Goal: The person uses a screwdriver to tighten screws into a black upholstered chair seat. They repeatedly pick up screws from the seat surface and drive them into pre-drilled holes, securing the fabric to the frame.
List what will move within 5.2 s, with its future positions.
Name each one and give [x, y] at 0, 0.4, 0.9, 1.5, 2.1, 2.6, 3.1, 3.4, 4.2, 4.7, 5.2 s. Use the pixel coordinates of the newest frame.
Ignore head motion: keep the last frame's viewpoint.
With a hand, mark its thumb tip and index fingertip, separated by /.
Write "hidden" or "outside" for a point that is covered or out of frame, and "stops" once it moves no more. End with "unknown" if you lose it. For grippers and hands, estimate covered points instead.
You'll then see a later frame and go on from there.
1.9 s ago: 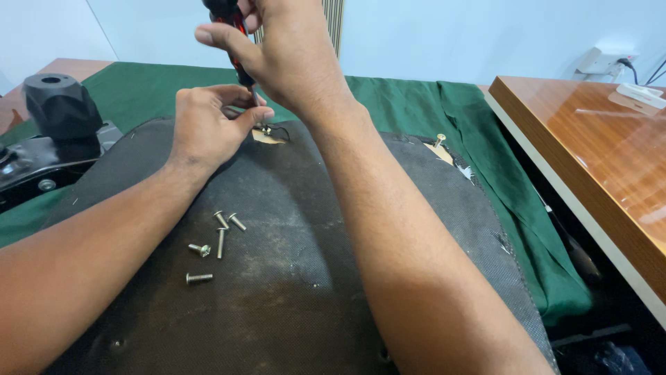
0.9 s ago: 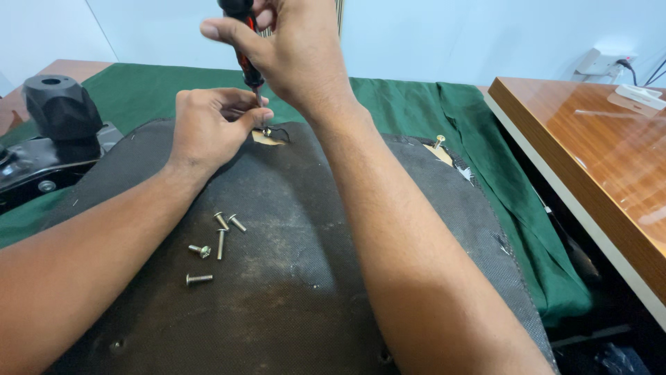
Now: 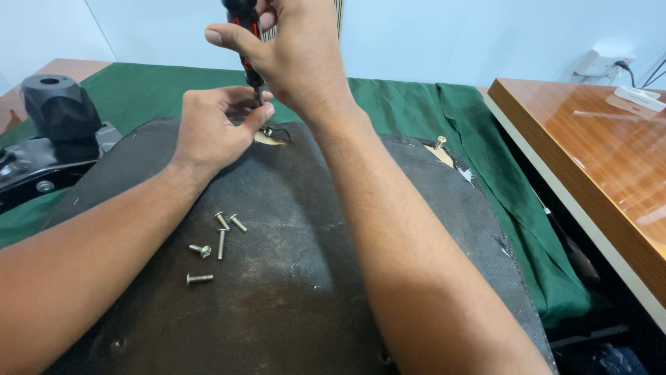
right hand: [213, 36]/[260, 30] [226, 7]/outside [237, 20]/[239, 10] [225, 15]/[262, 33] [245, 7]/[252, 9] [237, 9]/[256, 7] [247, 11]/outside [223, 22]/[262, 23] [243, 14]/[244, 7] [220, 22]/[252, 18] [233, 21]/[237, 10]

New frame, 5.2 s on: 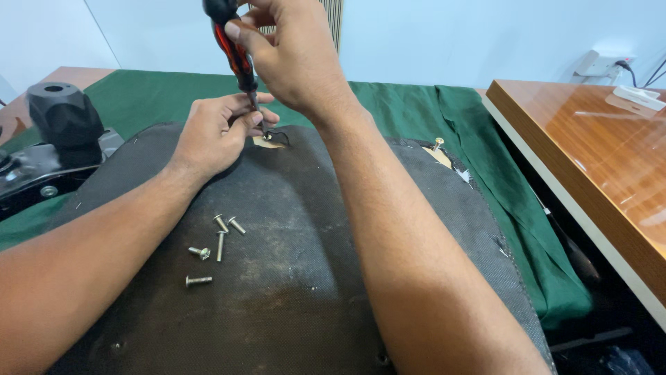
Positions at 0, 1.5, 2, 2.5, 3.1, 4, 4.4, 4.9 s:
black and red screwdriver: [241, 66] [254, 67] [248, 65] [257, 69] [253, 68] [258, 70] stops
left hand: [255, 113]/[271, 98] [265, 118]/[271, 104] [260, 116]/[272, 107] [263, 118]/[273, 104] [258, 113]/[272, 115] [265, 117]/[274, 119] [264, 117]/[275, 115] [261, 118]/[269, 107]
right hand: [231, 27]/[235, 16] [224, 41]/[263, 48] [240, 13]/[240, 15] [219, 32]/[263, 16] [246, 20]/[246, 13] [241, 27]/[240, 18] [237, 30]/[250, 11] [244, 24]/[255, 14]

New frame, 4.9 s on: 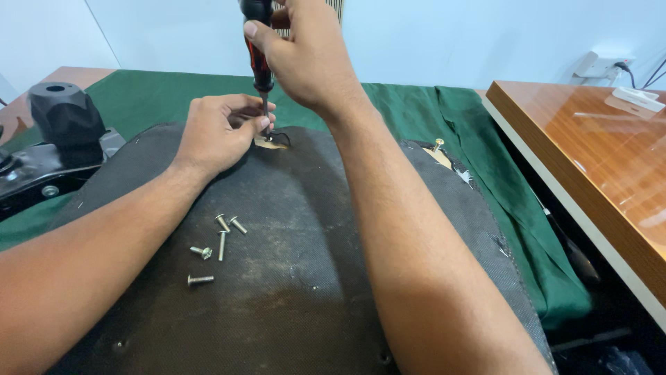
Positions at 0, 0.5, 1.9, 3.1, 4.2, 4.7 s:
left hand: [264, 118]/[271, 107] [271, 121]/[269, 112] [273, 123]/[271, 112] [275, 134]/[276, 124] [283, 132]/[282, 136] [281, 130]/[281, 134]
right hand: [248, 25]/[259, 15] [234, 22]/[261, 12] [243, 12]/outside [239, 24]/[279, 27] [237, 23]/[266, 38] [249, 20]/[258, 10]

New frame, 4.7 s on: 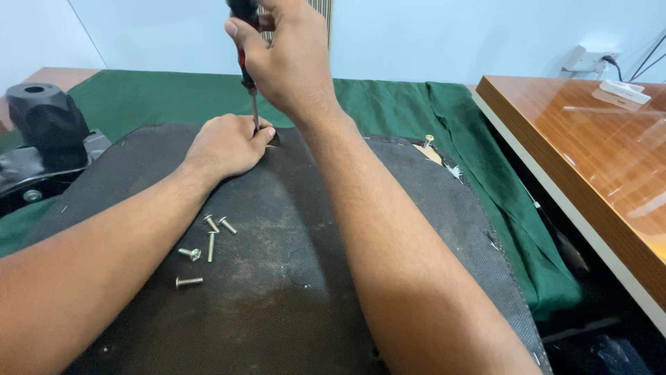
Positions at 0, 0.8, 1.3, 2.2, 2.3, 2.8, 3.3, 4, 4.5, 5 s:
left hand: [269, 130]/[269, 134] [265, 132]/[261, 133] [261, 131]/[265, 133] [263, 130]/[266, 134] [263, 130]/[265, 134] [263, 132]/[264, 135] [264, 134]/[265, 134] [257, 134]/[264, 131] [252, 132]/[264, 128] [250, 135]/[263, 130]
right hand: [230, 19]/[240, 9] [220, 34]/[239, 16] [231, 17]/[251, 16] [239, 7]/[254, 8] [237, 9]/[253, 11] [226, 13]/outside [224, 20]/[246, 17] [231, 28]/[248, 5] [230, 26]/[253, 2] [249, 21]/[262, 5]

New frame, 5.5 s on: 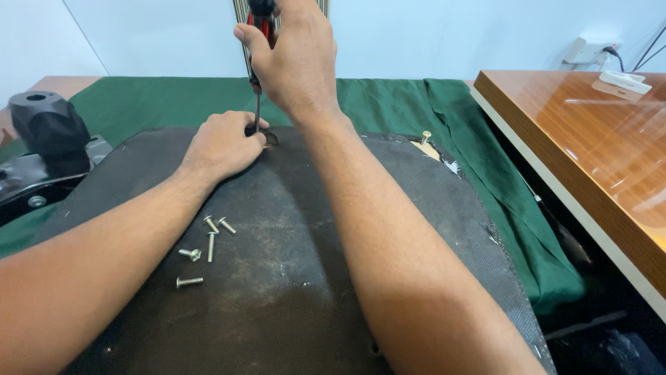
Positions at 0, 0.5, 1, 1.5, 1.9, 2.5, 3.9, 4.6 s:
left hand: [257, 138]/[262, 128] [266, 131]/[259, 135] [264, 132]/[259, 131] [258, 133]/[260, 131] [261, 132]/[253, 140] stops
right hand: [240, 25]/[264, 5] [244, 33]/outside [233, 32]/[248, 11] [241, 31]/[273, 3] [253, 28]/[262, 2] [240, 28]/[259, 8] [224, 28]/outside [235, 30]/[251, 6]

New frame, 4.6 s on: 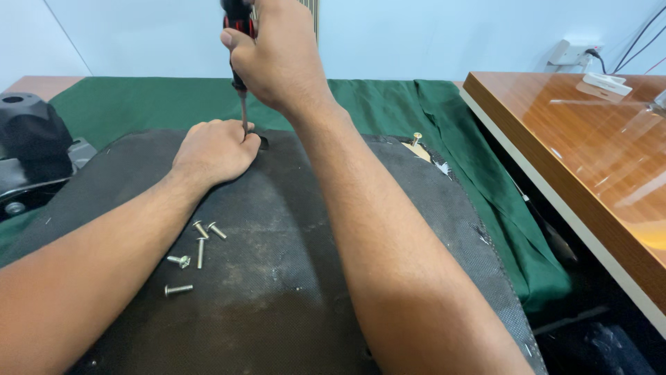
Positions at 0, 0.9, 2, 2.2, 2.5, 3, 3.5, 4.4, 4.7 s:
right hand: [222, 32]/[238, 7] [226, 28]/[237, 18] [228, 21]/outside [231, 26]/outside [217, 22]/outside [223, 32]/outside [204, 31]/[226, 3] [229, 25]/outside [215, 25]/[228, 1]

